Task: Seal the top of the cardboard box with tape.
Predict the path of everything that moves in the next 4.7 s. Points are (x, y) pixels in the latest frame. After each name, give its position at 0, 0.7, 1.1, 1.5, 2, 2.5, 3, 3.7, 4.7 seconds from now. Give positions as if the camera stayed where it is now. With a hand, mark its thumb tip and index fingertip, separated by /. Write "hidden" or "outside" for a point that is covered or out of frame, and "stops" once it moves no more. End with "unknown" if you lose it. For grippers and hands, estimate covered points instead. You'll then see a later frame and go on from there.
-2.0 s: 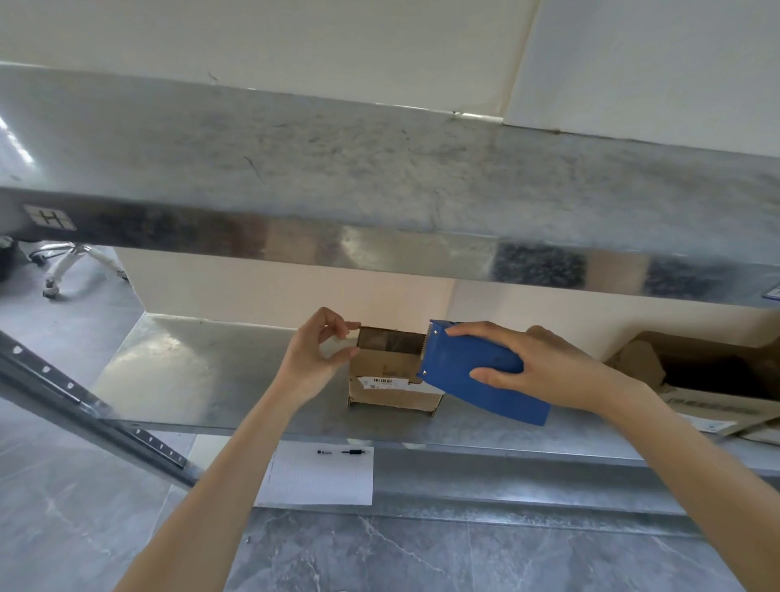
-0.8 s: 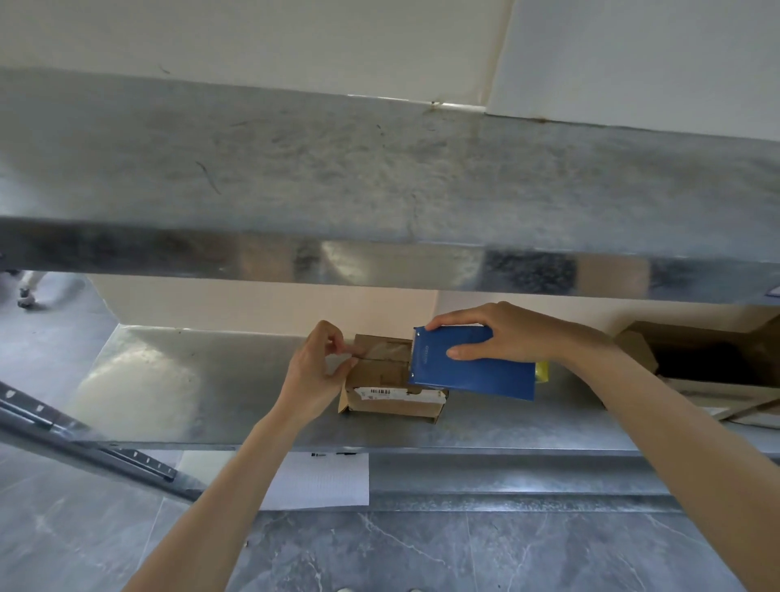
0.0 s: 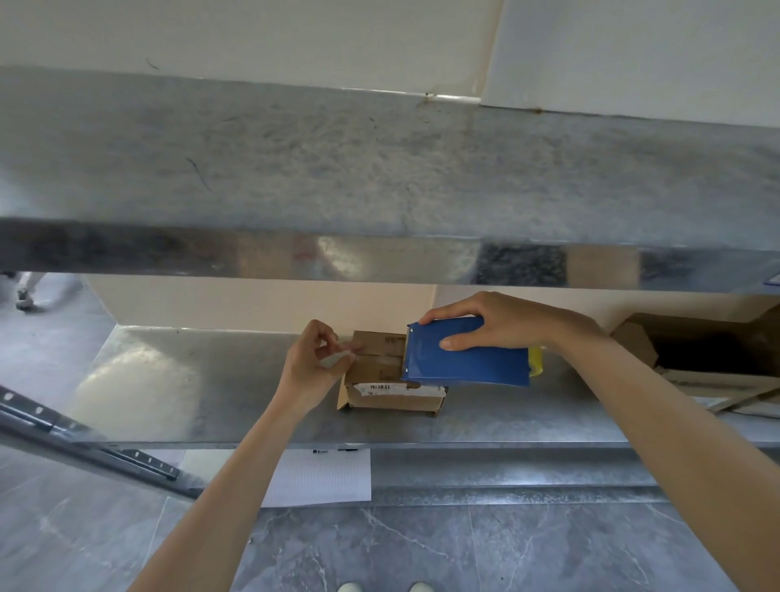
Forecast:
blue tape dispenser: (468, 353) (452, 352) (456, 358) (460, 361) (460, 362) (456, 363) (450, 372) (488, 360) (508, 362)
left hand: (347, 358)/(330, 347) (334, 337)/(321, 345) (336, 345)/(327, 354) (348, 355)/(330, 352) (346, 353)/(334, 343) (369, 406)/(368, 339) (371, 418)/(367, 353) (373, 418)/(373, 359) (370, 420)/(369, 360)
right hand: (438, 339)/(417, 320) (420, 342)/(399, 327) (426, 347)/(407, 329) (430, 349)/(410, 333) (431, 351)/(412, 332) (427, 352)/(408, 333) (419, 361)/(400, 341) (462, 364)/(435, 333) (490, 374)/(454, 332)

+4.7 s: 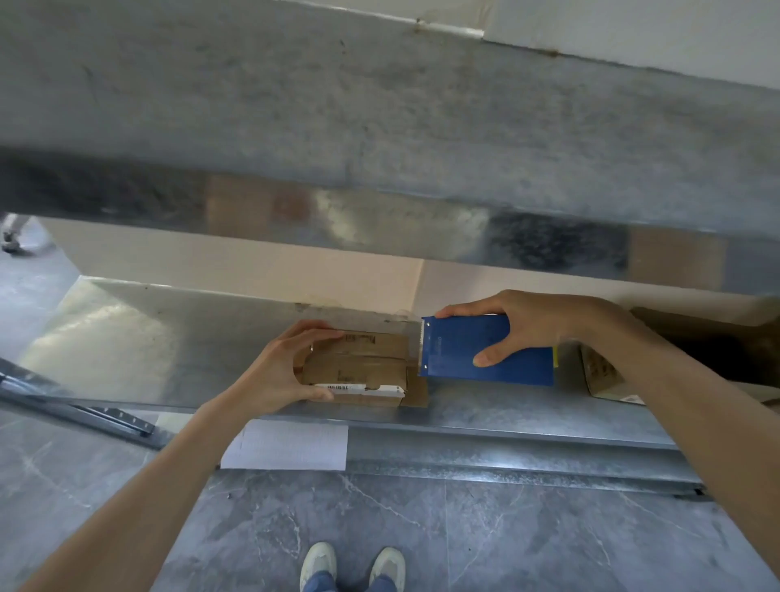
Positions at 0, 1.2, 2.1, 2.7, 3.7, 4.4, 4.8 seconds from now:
blue tape dispenser: (487, 350) (474, 366) (449, 379) (473, 344) (476, 352) stops
right hand: (468, 362)/(434, 312) (452, 376)/(423, 325) (425, 378)/(410, 326) (458, 355)/(485, 311) (374, 372)/(407, 327) (374, 370)/(365, 343) (366, 381)/(356, 346)

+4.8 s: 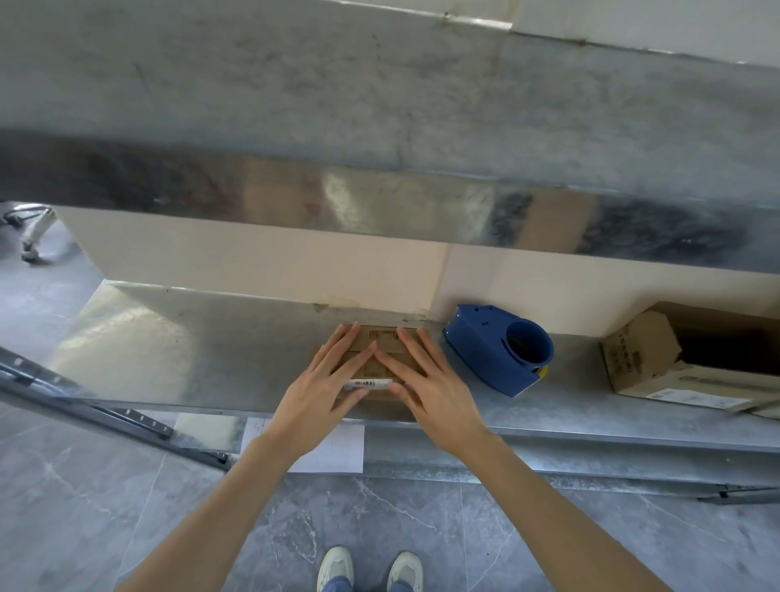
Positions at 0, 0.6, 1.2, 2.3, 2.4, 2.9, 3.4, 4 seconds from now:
small brown cardboard box: (373, 363) (379, 363) (378, 360) (378, 358) (377, 358) (379, 354) (347, 357) (323, 359)
left hand: (368, 385)/(372, 340) (366, 386)/(352, 327) (368, 384)/(335, 320) (354, 381)/(353, 345) (352, 378)/(350, 343) (352, 386)/(347, 339) (309, 357)/(300, 326) (296, 354)/(283, 330)
right hand: (390, 379)/(378, 344) (393, 379)/(410, 325) (392, 381)/(431, 322) (393, 380)/(390, 342) (400, 383)/(398, 340) (420, 394)/(413, 324) (392, 384)/(388, 342) (446, 338)/(447, 311)

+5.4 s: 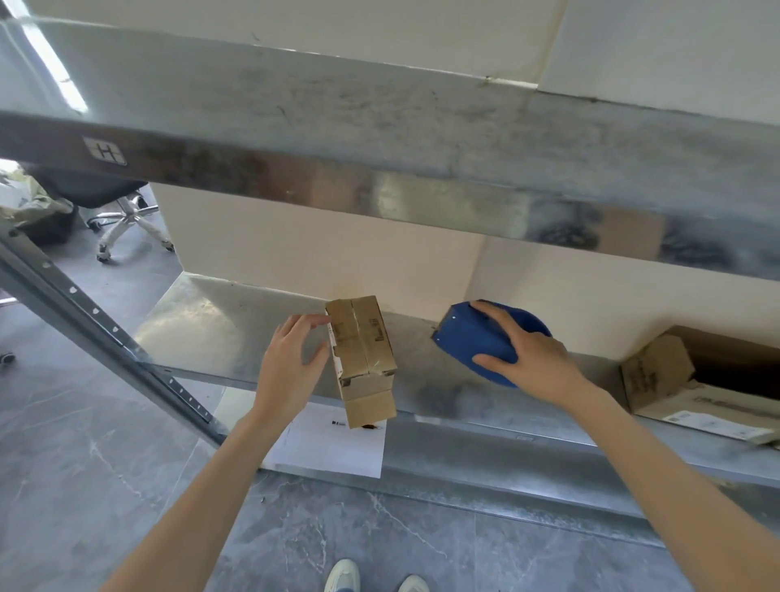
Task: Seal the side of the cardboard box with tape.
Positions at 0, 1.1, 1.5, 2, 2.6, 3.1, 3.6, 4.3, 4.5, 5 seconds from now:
blue tape dispenser: (490, 342) (408, 376) (418, 385) (438, 398) (438, 398) (439, 390) (440, 384) stops
left hand: (324, 340)/(330, 321) (353, 376)/(371, 356) (343, 367)/(353, 356) (326, 383)/(328, 361) (330, 381)/(348, 350) (344, 381)/(352, 358) (351, 384)/(350, 360) (351, 371)/(349, 357) (350, 375)/(350, 355) (352, 382)/(350, 357)
right hand: (476, 350)/(477, 300) (404, 397)/(378, 337) (415, 394)/(388, 337) (429, 405)/(407, 352) (431, 405)/(412, 353) (429, 394)/(412, 345) stops

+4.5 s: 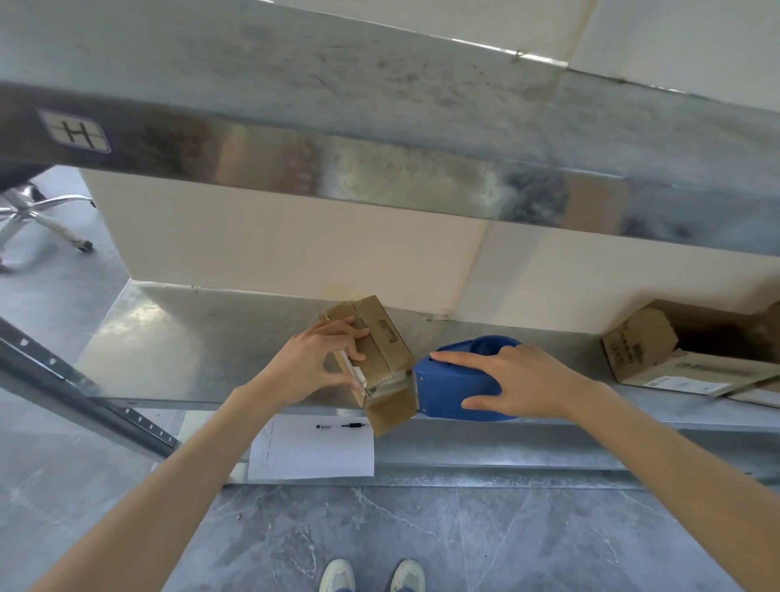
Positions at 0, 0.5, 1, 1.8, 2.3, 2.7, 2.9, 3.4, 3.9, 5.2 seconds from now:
blue tape dispenser: (468, 381) (468, 381) (462, 379) (495, 376) (467, 377) (449, 380) (449, 380) (467, 351) (479, 343) (486, 344)
left hand: (363, 383)/(356, 360) (368, 391)/(357, 363) (380, 400)/(389, 358) (358, 399)/(372, 352) (358, 401)/(370, 353) (357, 399)/(368, 353) (361, 400)/(375, 359) (365, 397)/(376, 351) (375, 399)/(380, 350) (358, 381)/(364, 354)
right hand: (457, 388)/(431, 339) (455, 388)/(429, 340) (448, 388)/(420, 341) (477, 382)/(450, 339) (443, 377)/(428, 329) (417, 381)/(413, 332) (411, 372)/(413, 327) (454, 347)/(461, 307) (456, 345)/(471, 308) (387, 374)/(383, 353)

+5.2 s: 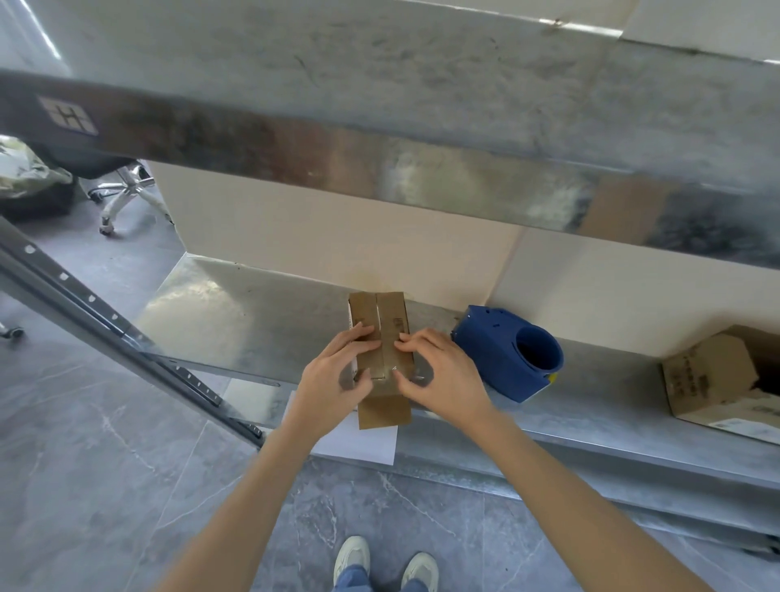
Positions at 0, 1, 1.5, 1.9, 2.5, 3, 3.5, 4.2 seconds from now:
left hand: (366, 371)/(377, 346) (358, 375)/(379, 344) (355, 375)/(379, 344) (354, 377)/(380, 343) (349, 374)/(376, 340) (354, 372)/(377, 343) (354, 370)/(374, 342) (380, 385)/(377, 340)
right hand: (395, 369)/(398, 347) (412, 368)/(398, 345) (416, 360)/(401, 344) (411, 374)/(398, 343) (422, 370)/(398, 345) (406, 365)/(397, 345) (411, 361)/(399, 344) (392, 385)/(397, 344)

